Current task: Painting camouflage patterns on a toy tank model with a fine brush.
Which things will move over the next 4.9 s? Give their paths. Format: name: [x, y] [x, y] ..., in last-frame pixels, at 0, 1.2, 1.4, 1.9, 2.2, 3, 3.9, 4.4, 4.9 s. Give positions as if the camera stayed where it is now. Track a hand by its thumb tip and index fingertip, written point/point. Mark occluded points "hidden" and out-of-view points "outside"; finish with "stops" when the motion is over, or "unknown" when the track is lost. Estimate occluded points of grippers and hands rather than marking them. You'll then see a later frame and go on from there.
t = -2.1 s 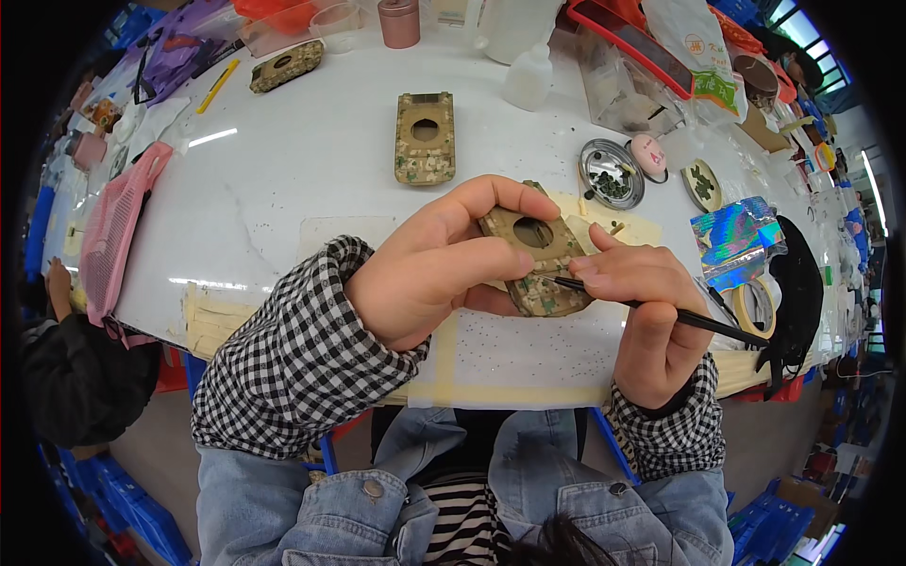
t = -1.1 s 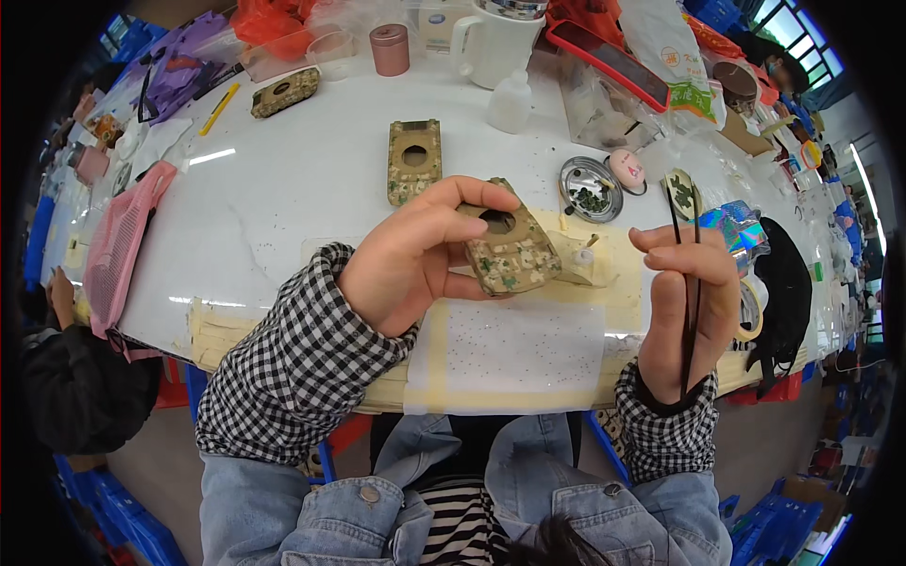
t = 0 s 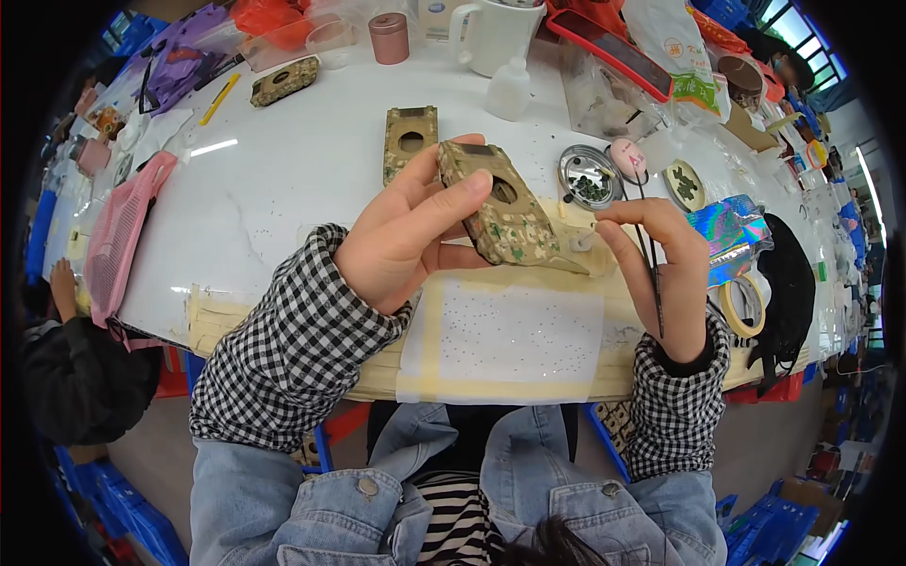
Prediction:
camouflage toy tank hull: [500, 205] [508, 228] [508, 227] [510, 229] [507, 222] [509, 217] [520, 236] stops
black tweezers: [650, 258] [648, 269] [648, 269] [654, 263] [687, 251] [680, 264] [659, 260] [643, 258] [642, 258]
small wooden-handled needle applicator: [593, 224] [590, 242] [591, 242] [597, 237] [632, 220] [631, 221] [594, 233] [576, 233] [574, 234]
left hand: [476, 169]/[488, 147] [505, 209]/[497, 156] [512, 212]/[494, 159] [512, 214]/[495, 161] [492, 185]/[498, 164] [460, 171]/[504, 169] [483, 190]/[520, 186] stops
right hand: [610, 226]/[616, 218] [602, 237]/[595, 226] [602, 237]/[595, 226] [617, 230]/[601, 222] [651, 212]/[647, 208] [638, 219]/[650, 216] [604, 232]/[606, 215] [582, 226]/[585, 216] [581, 229]/[583, 216]

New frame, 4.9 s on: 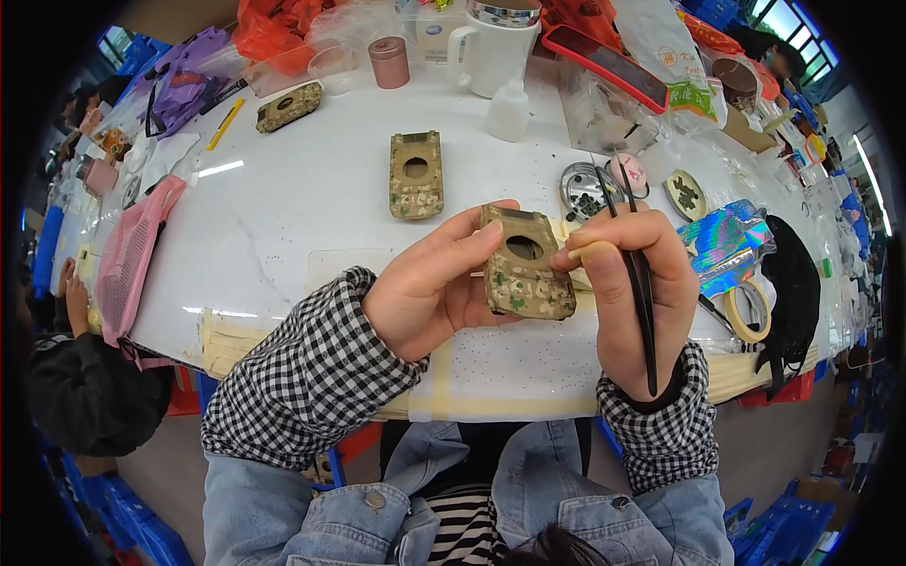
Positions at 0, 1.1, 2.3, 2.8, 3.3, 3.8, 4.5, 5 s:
camouflage toy tank hull: [527, 262] [495, 222] hidden [493, 224] stops
black tweezers: [638, 276] [671, 319] [632, 358] stops
small wooden-handled needle applicator: [573, 255] [599, 257] stops
left hand: [491, 218]/[527, 210] [448, 188]/[496, 187] unknown
right hand: [579, 251]/[580, 238] [634, 258]/[643, 218] [601, 359]/[598, 359] stops

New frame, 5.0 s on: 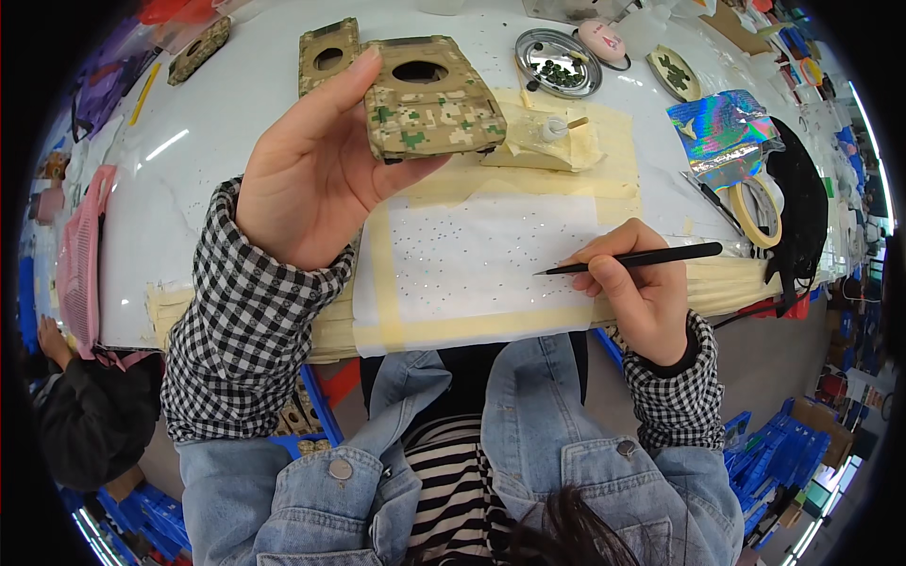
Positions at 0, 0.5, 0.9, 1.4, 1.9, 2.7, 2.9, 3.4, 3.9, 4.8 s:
camouflage toy tank hull: [430, 96] [429, 95] [430, 95] [431, 95] [432, 95] [449, 114] [453, 120] [459, 122] [460, 120] [466, 164]
black tweezers: [631, 260] [633, 259] [630, 260] [630, 261] [631, 260] [704, 121] [665, 103] [636, 99] [646, 97] [637, 82]
right hand: [591, 260]/[587, 264] [593, 259]/[589, 263] [591, 260]/[585, 264] [590, 261]/[586, 265] [594, 260]/[588, 264] [678, 102]/[635, 112] [601, 95]/[574, 92] [589, 83]/[556, 92] [592, 83]/[566, 82] [593, 63]/[575, 83]

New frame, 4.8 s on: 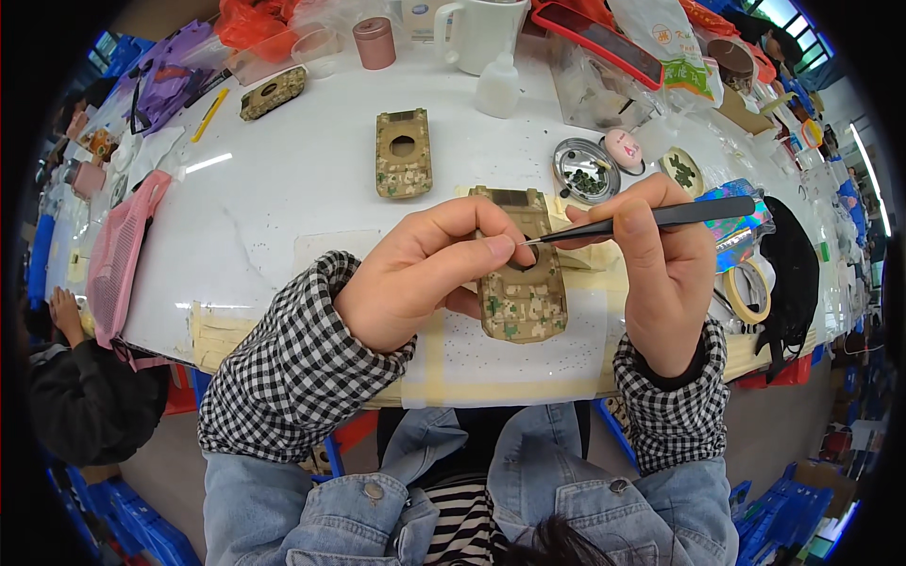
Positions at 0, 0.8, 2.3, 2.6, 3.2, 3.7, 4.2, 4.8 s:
black tweezers: [644, 219] [641, 223] hidden [633, 227] [643, 227] [650, 265] [648, 272] [642, 242]
left hand: [505, 242]/[513, 254] [512, 254]/[516, 258] [509, 254]/[512, 258] [510, 254]/[513, 258] [505, 242]/[516, 251] [492, 251]/[520, 238] stops

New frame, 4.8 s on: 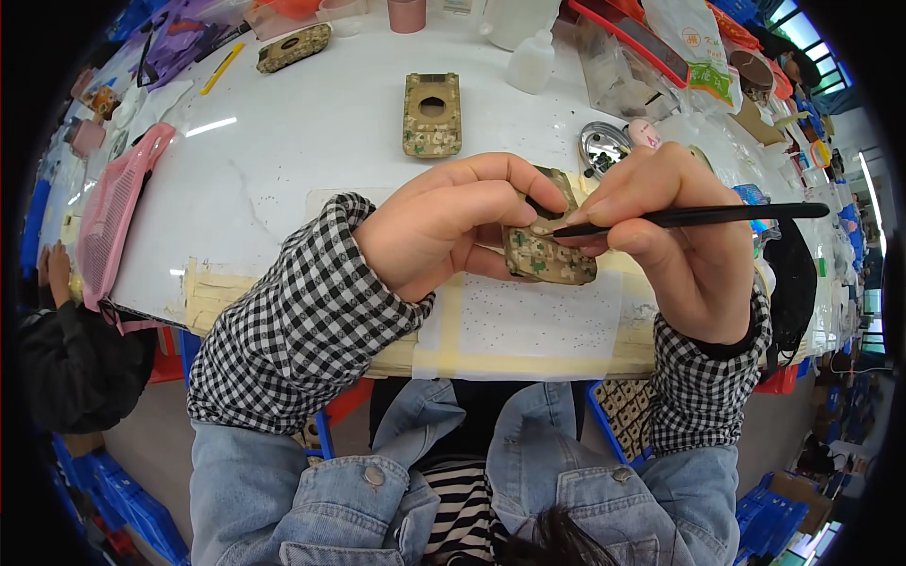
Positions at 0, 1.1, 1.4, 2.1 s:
black tweezers: [685, 216] [684, 230] stops
right hand: [603, 240]/[603, 214] [599, 255]/[603, 223] [589, 265]/[600, 224] [595, 249]/[601, 221]

